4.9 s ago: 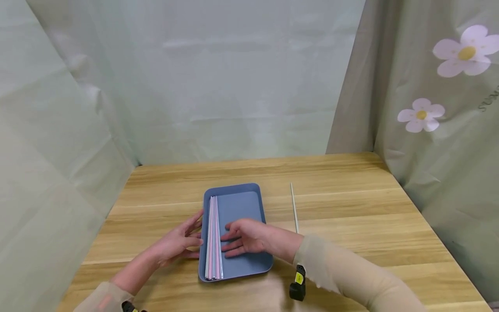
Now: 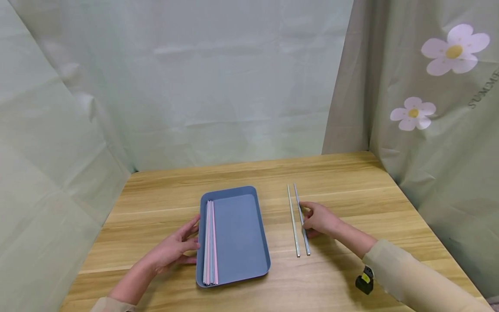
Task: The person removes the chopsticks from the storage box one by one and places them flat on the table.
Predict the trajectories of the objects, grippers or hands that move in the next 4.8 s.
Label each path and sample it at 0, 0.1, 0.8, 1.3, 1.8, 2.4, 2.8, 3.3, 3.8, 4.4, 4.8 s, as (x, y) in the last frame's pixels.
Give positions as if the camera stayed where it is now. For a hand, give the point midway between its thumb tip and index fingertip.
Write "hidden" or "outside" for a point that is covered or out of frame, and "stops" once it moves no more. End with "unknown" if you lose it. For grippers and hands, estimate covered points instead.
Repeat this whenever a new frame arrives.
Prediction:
right hand: (293, 216) (294, 214) (287, 199) (267, 195) (237, 208) (221, 228) (211, 233) (206, 237) (202, 239) (203, 236) (205, 231)

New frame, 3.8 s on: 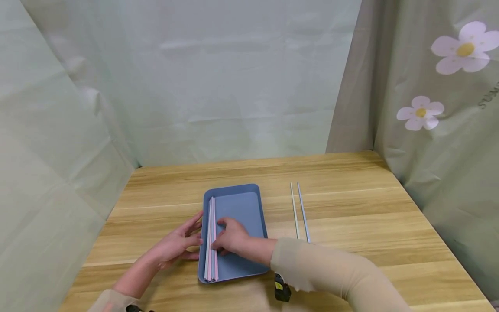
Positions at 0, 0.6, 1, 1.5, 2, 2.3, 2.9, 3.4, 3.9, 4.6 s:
pink chopstick: (215, 238) (215, 237) (218, 234) (227, 222) (237, 215) (249, 209) (281, 202) (304, 203) (315, 207) (314, 215)
right hand: (204, 235) (205, 233) (207, 228) (217, 217) (228, 210) (240, 204) (273, 197) (295, 199) (306, 202) (304, 210)

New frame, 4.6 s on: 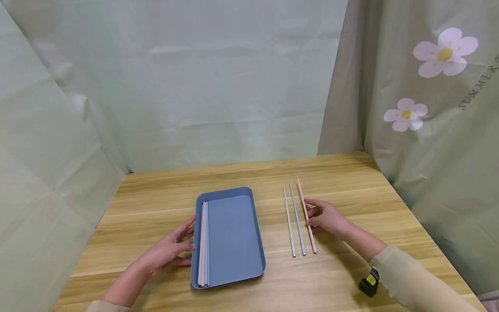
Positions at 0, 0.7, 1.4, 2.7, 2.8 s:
right hand: (297, 212) (296, 216) (301, 209) (232, 212) (228, 214)

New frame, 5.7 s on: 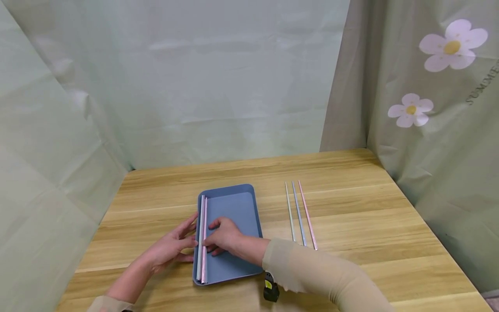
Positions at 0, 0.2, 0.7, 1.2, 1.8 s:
pink chopstick: (204, 239) (208, 240) (216, 235) (225, 225) (242, 216)
right hand: (196, 237) (198, 238) (205, 231) (215, 220) (232, 209)

